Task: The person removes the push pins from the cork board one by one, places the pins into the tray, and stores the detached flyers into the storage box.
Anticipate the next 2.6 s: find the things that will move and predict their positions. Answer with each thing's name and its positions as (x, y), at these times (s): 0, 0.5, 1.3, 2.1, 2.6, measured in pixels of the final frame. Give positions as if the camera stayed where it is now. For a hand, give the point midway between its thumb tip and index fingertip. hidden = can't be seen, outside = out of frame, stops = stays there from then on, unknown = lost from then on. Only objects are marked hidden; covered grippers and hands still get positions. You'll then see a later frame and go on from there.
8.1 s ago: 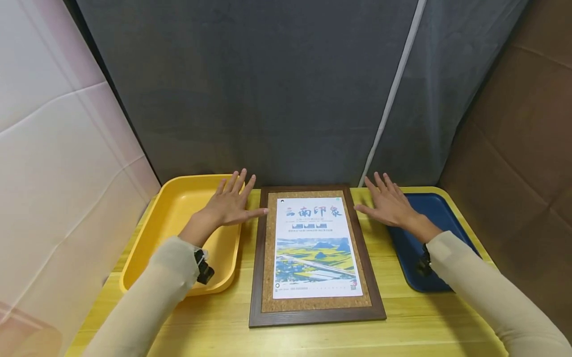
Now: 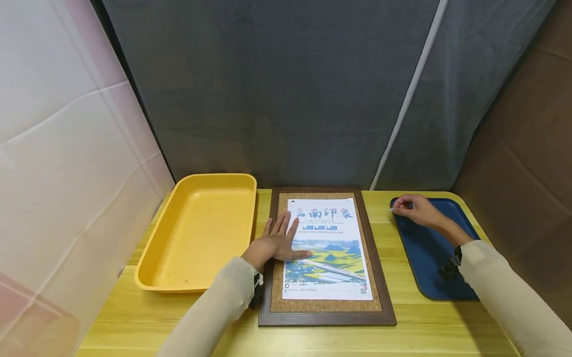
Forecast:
white push pin: (391, 209) (401, 215) (405, 221) (406, 221) hidden
right hand: (380, 210) (390, 215) (393, 222) (390, 213) (372, 207)

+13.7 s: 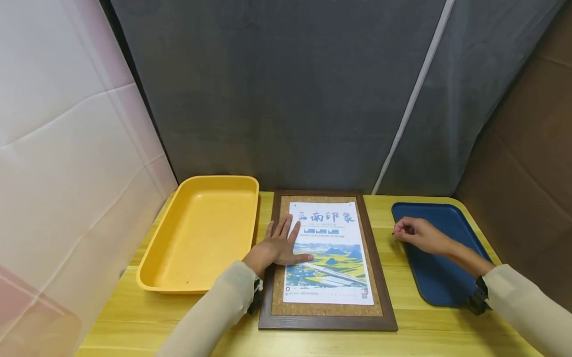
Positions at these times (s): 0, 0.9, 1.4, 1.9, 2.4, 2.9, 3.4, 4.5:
black push pin: (393, 234) (412, 236) stops
right hand: (381, 235) (400, 236) (399, 237) (400, 237) (399, 234) (388, 236) (375, 244) (355, 279)

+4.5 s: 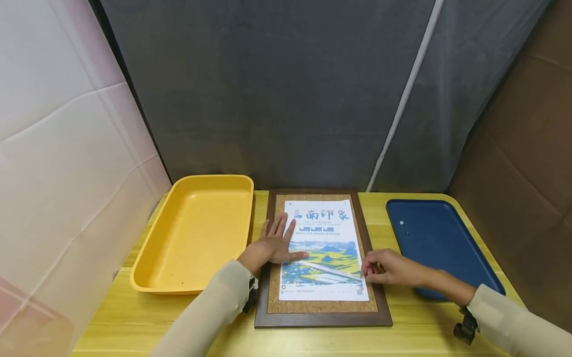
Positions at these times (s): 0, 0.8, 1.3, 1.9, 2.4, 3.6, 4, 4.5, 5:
pink push pin: (359, 286) (359, 286) (360, 285) (361, 285) (361, 284) (362, 285) (363, 282) (367, 273) (375, 259)
right hand: (351, 276) (349, 286) (348, 287) (348, 287) (347, 288) (350, 289) (352, 285) (356, 272) (363, 259)

